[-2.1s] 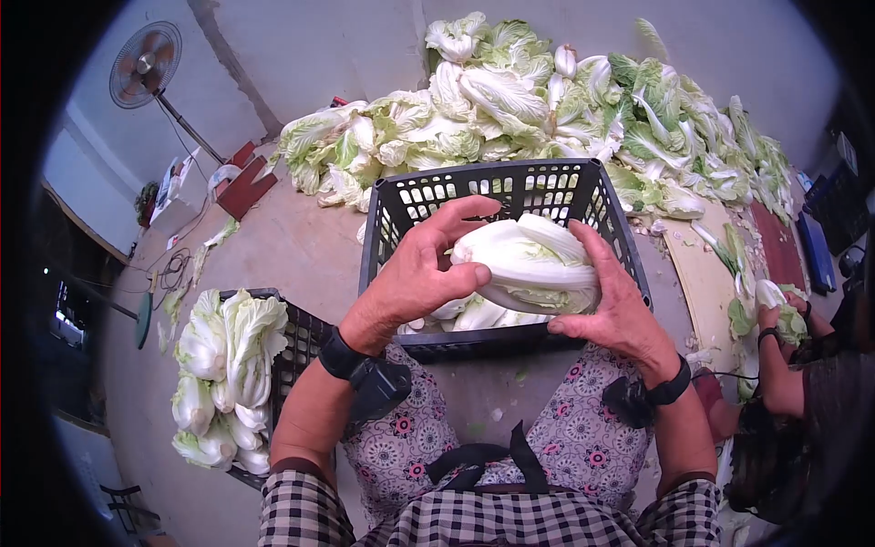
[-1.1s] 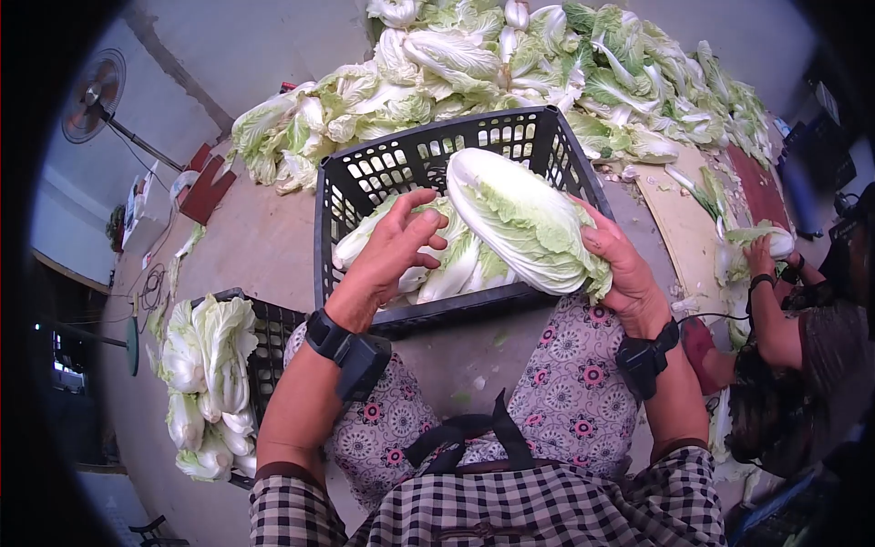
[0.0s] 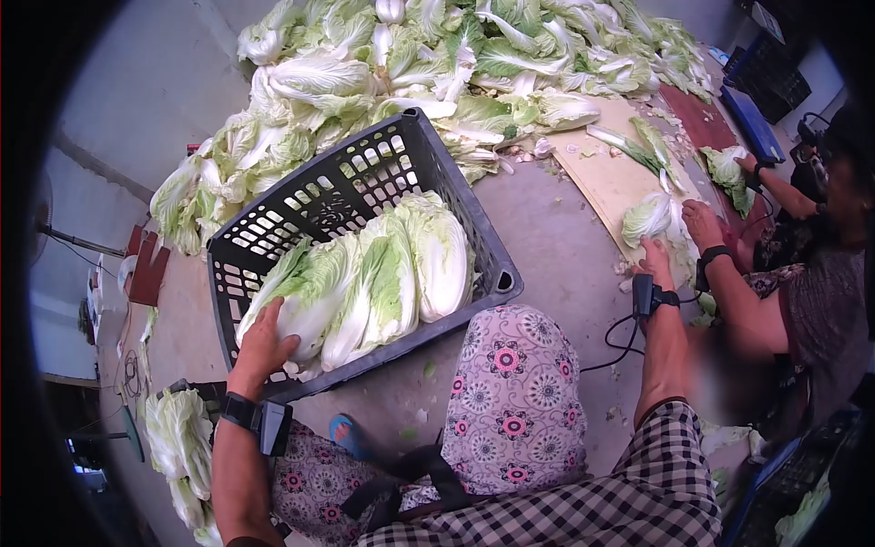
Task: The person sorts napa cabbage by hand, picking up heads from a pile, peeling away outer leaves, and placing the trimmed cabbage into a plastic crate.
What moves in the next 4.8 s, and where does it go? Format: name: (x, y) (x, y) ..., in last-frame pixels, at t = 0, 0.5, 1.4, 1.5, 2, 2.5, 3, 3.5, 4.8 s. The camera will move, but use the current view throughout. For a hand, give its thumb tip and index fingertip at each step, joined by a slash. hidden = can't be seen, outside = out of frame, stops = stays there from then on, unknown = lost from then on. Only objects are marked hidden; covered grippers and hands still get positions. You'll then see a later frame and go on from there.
large napa cabbage: (314, 295) (318, 286) (277, 234) (284, 240) (299, 312) (299, 253) (339, 239) (342, 252) (663, 225)
left hand: (293, 341)/(278, 300) (295, 342)/(284, 299) (188, 326)/(193, 282) (187, 320)/(196, 279) (189, 412)/(165, 286) (202, 385)/(228, 290) (213, 419)/(250, 281) (248, 430)/(275, 291) (315, 337)/(318, 302)
right hand: (639, 234)/(649, 236) (605, 224)/(601, 218) (471, 314)/(481, 213) (453, 317)/(442, 208) (348, 345)/(272, 281) (306, 306)/(312, 244) (393, 252)/(373, 217) (386, 298)/(367, 240) (683, 234)/(672, 222)

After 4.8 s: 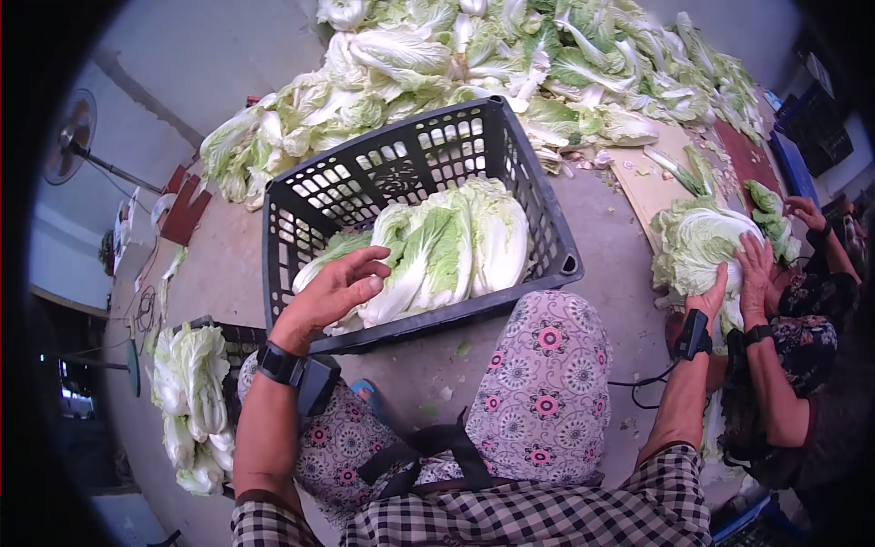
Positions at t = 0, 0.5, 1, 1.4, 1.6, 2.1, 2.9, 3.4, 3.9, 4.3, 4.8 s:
large napa cabbage: (704, 249) (767, 244) hidden hidden hidden hidden hidden hidden hidden hidden hidden
small green-leafed napa cabbage: (328, 260) (328, 260) (339, 263) (300, 230) (299, 218) (380, 218) (388, 310) (401, 300) (650, 219) (677, 255) (680, 231)
left hand: (383, 283)/(386, 254) (318, 267)/(314, 242) (313, 299)/(327, 254) (258, 242)/(272, 224) (248, 255)/(264, 217) (284, 361)/(290, 240) (310, 310)/(356, 245) (343, 301)/(386, 273) (363, 268)/(382, 253) (394, 269)/(403, 261) (393, 269)/(402, 262)
right hand: (721, 259)/(712, 248) (737, 279)/(764, 276) (513, 236)/(514, 196) (472, 256)/(468, 214) (469, 272)/(459, 229) (388, 295)/(386, 246) (418, 365)/(337, 298) (409, 378)/(405, 246) (679, 224)/(673, 198) (693, 243)/(685, 239) (688, 240)/(689, 240)

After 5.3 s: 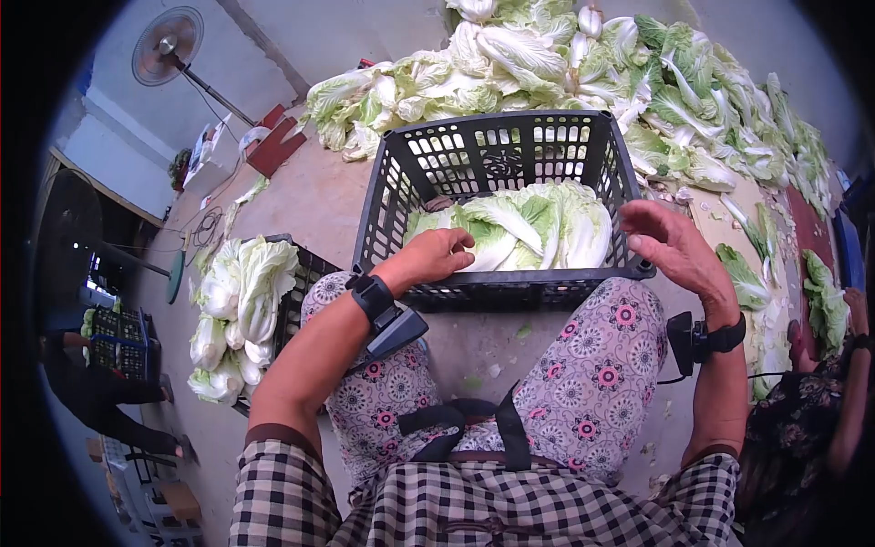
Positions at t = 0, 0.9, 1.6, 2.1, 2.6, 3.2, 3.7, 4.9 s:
loose-leafed napa cabbage: (509, 232) (495, 251) (465, 226) (493, 225) (487, 233) (470, 253) (479, 210) (592, 219)
left hand: (470, 258)/(467, 245) (470, 294)/(457, 270) (416, 200)/(420, 230) (416, 246)/(429, 169) (384, 204)/(426, 170) (396, 225)/(454, 192) (450, 247)/(450, 175) (499, 270)/(503, 211)
right hand: (633, 242)/(626, 214) (571, 264)/(567, 230) (543, 265)/(545, 178) (486, 242)/(505, 196) (491, 208)/(497, 194) (479, 249)/(487, 213) (489, 262)/(497, 160) (629, 229)/(634, 190)

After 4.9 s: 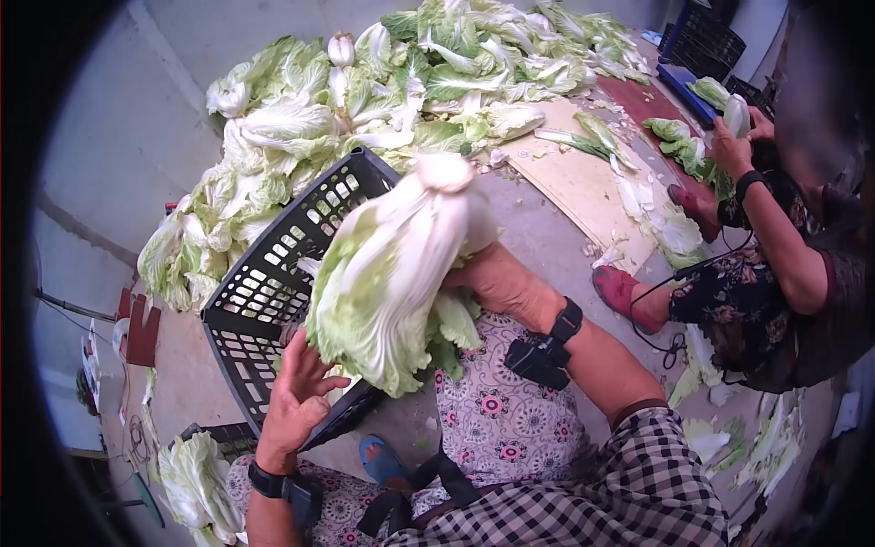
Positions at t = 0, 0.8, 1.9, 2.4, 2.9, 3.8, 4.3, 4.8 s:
loose-leafed napa cabbage: (396, 273) (594, 194) (594, 194) (594, 194) hidden hidden hidden hidden
white napa cabbage: (410, 278) (410, 278) (410, 278) (410, 278) (410, 278) (416, 294) (343, 305) (311, 360)
black plastic crate: (342, 294) (342, 294) (329, 306) (305, 330) (330, 330) (346, 332) (356, 319) (356, 319)
left hand: (331, 400)/(313, 328) (333, 365)/(335, 344) (356, 406)/(355, 377) (346, 430)/(329, 386) (352, 436)/(353, 420) (317, 423)/(312, 398) (324, 405)/(289, 347) (314, 391)/(292, 345)
right hand: (424, 276)/(411, 228) (618, 203)/(626, 212) (440, 253)/(435, 238) (405, 274)/(399, 253) (435, 289)/(405, 275) (436, 327)/(417, 336) (330, 321)/(319, 269) (332, 412)/(291, 325)

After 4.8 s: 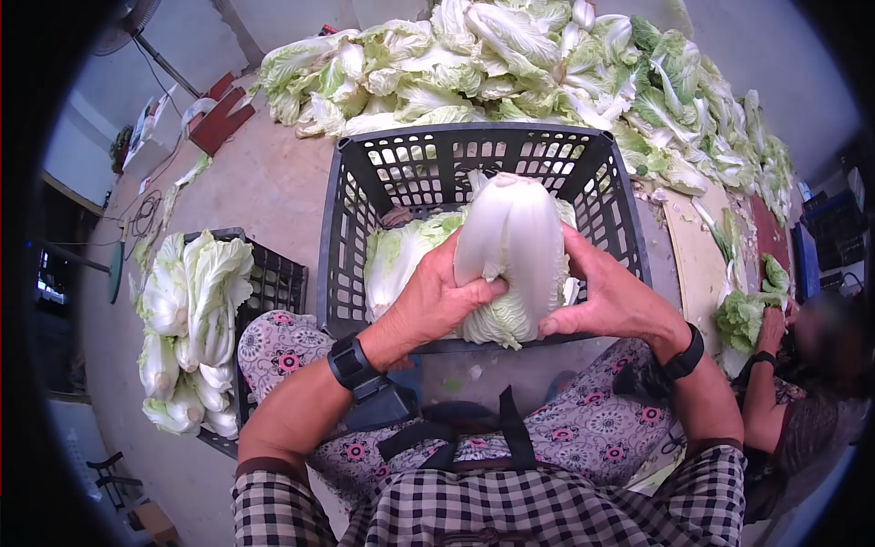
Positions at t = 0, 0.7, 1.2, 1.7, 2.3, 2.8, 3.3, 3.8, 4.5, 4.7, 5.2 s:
white napa cabbage: (511, 257) (505, 274) (515, 279) (527, 252) (698, 191) (696, 295) (709, 269) stops
left hand: (505, 289)/(505, 230) (491, 259)/(493, 230) (475, 268)/(493, 242) (511, 271)/(485, 225) (506, 263)/(496, 236) (503, 270)/(500, 260) (510, 281)/(503, 274) (519, 303)/(519, 292) (481, 303)/(507, 281) (495, 310)/(538, 300) (503, 310)/(528, 310)
right hand: (541, 325)/(537, 214) (538, 290)/(545, 217) (554, 264)/(543, 221) (527, 321)/(528, 228) (711, 206)/(698, 169) (699, 295)/(694, 286) (720, 280)/(723, 289) (758, 249)/(759, 238) (659, 221)/(639, 207) (651, 218)/(630, 210) (623, 235)/(606, 226)

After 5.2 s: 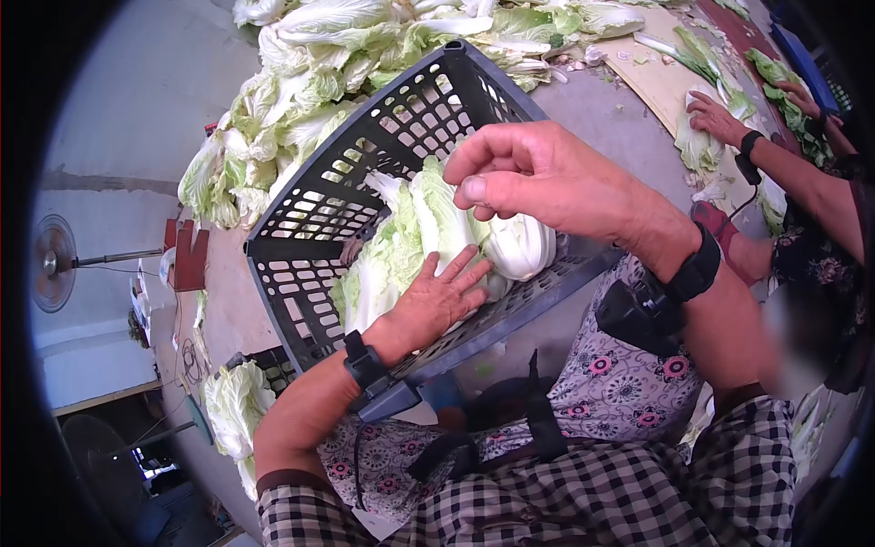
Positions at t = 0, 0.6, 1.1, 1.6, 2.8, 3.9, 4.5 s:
napa cabbage with brown core: (448, 226) (389, 231) (370, 244) (398, 262) (425, 274) (454, 269) (402, 251)
left hand: (458, 304)/(488, 287) (378, 294)/(327, 208) (373, 368)/(308, 235) (331, 288)/(324, 220) (320, 265)/(372, 237) (438, 353)/(393, 236) (243, 268)/(281, 230)
right hand: (468, 191)/(454, 186) (461, 252)/(437, 146) (434, 305)/(407, 194) (451, 342)/(385, 223) (441, 268)/(408, 153) (462, 236)/(429, 205) (462, 184)/(447, 152)

